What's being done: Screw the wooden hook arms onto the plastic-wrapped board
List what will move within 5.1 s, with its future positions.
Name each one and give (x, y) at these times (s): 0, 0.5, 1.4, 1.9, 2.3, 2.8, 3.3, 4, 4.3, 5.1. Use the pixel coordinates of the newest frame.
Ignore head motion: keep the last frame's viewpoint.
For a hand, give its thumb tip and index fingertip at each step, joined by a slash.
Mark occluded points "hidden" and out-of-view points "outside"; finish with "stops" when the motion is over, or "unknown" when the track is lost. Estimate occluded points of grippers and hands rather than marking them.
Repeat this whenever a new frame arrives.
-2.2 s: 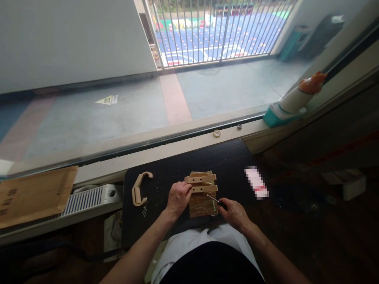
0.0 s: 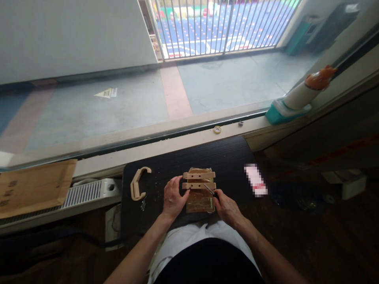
black-handled screwdriver: (213, 192) (211, 186) (197, 189) (200, 185) (199, 186) (199, 185) (201, 185) (201, 186) (204, 185) (207, 194)
left hand: (186, 189)/(182, 177) (195, 198)/(190, 189) (193, 196)/(192, 188) (193, 195)/(192, 189) (194, 194)/(193, 190) (193, 194)/(193, 189) (194, 193)/(192, 189) (191, 197)/(188, 192) (194, 195)/(189, 189) (194, 193)/(189, 189)
right hand: (215, 199)/(213, 195) (210, 191)/(209, 188) (194, 195)/(197, 194) (197, 189)/(199, 190) (196, 192)/(197, 191) (196, 191)/(197, 192) (197, 192)/(198, 192) (197, 193)/(198, 193) (203, 190)/(202, 186) (209, 197)/(208, 197)

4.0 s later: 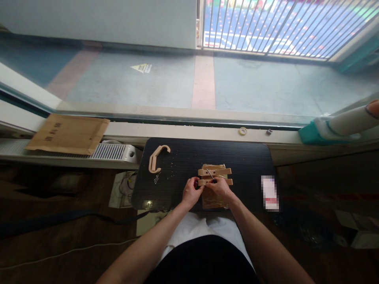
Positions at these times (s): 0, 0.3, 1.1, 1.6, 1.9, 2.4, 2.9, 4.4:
black-handled screwdriver: (213, 179) (218, 179) (218, 189) (216, 188) (217, 187) (214, 184) stops
right hand: (208, 184)/(208, 185) (215, 183)/(215, 180) (220, 192)/(218, 192) (218, 191)/(215, 190) (219, 190)/(216, 188) (218, 186)/(214, 184) (216, 185)/(214, 187) (217, 188)/(215, 191)

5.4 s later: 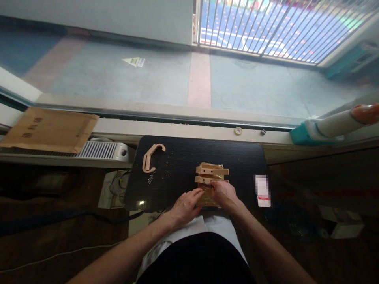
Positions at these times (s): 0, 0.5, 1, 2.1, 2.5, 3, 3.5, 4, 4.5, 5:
black-handled screwdriver: (210, 185) (209, 183) (215, 178) (229, 181) (218, 182) (214, 184) (210, 183) (210, 182) (206, 178) (203, 180)
wooden hook arm: (211, 181) (211, 180) (211, 181) (211, 181) (211, 181) (211, 181) (210, 181) (210, 181) (208, 181) (203, 181)
left hand: (200, 208)/(207, 194) (205, 201)/(207, 183) (206, 198)/(207, 182) (205, 200)/(205, 182) (205, 200)/(206, 182) (205, 200)/(206, 183) (205, 199)/(206, 183) (206, 199)/(206, 182) (206, 199)/(206, 183) (207, 199)/(206, 187)
right hand: (213, 188)/(211, 191) (213, 186)/(212, 189) (218, 180)/(215, 181) (227, 182)/(229, 182) (216, 182)/(216, 184) (214, 185)/(214, 188) (214, 184)/(212, 187) (214, 183)/(213, 188) (212, 181)/(212, 183) (207, 184)/(207, 186)

